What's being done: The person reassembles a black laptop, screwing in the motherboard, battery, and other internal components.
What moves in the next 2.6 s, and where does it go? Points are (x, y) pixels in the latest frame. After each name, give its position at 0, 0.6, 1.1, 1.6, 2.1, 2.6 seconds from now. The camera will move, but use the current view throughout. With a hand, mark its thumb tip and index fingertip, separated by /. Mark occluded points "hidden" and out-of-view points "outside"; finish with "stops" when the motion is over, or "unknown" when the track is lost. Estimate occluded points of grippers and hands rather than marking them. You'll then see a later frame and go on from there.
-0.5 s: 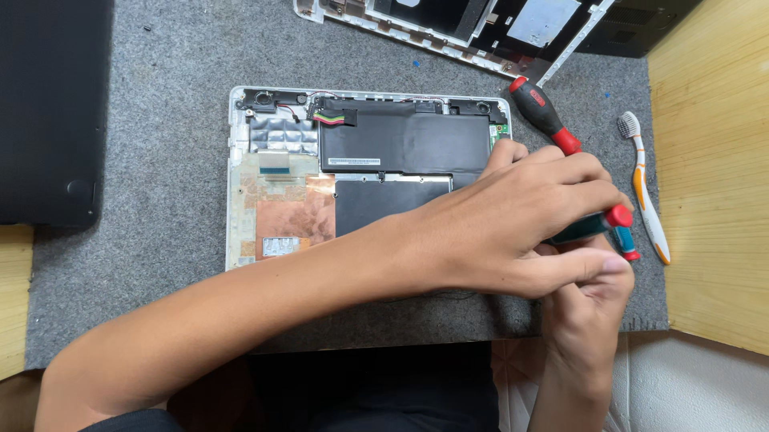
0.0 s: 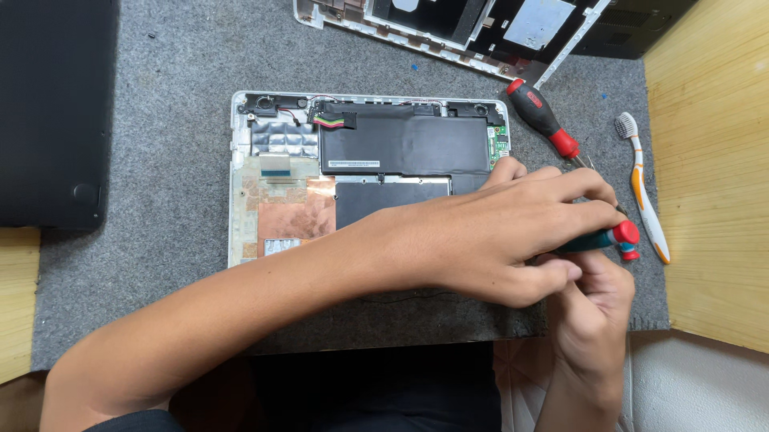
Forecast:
left hand: (565, 261)/(612, 235) (595, 280)/(619, 231) (577, 254)/(579, 244) (575, 264)/(580, 252) (579, 269)/(587, 255) (575, 270)/(587, 253)
right hand: (544, 257)/(537, 250) (548, 259)/(551, 230) (530, 250)/(535, 222) (537, 258)/(542, 236) stops

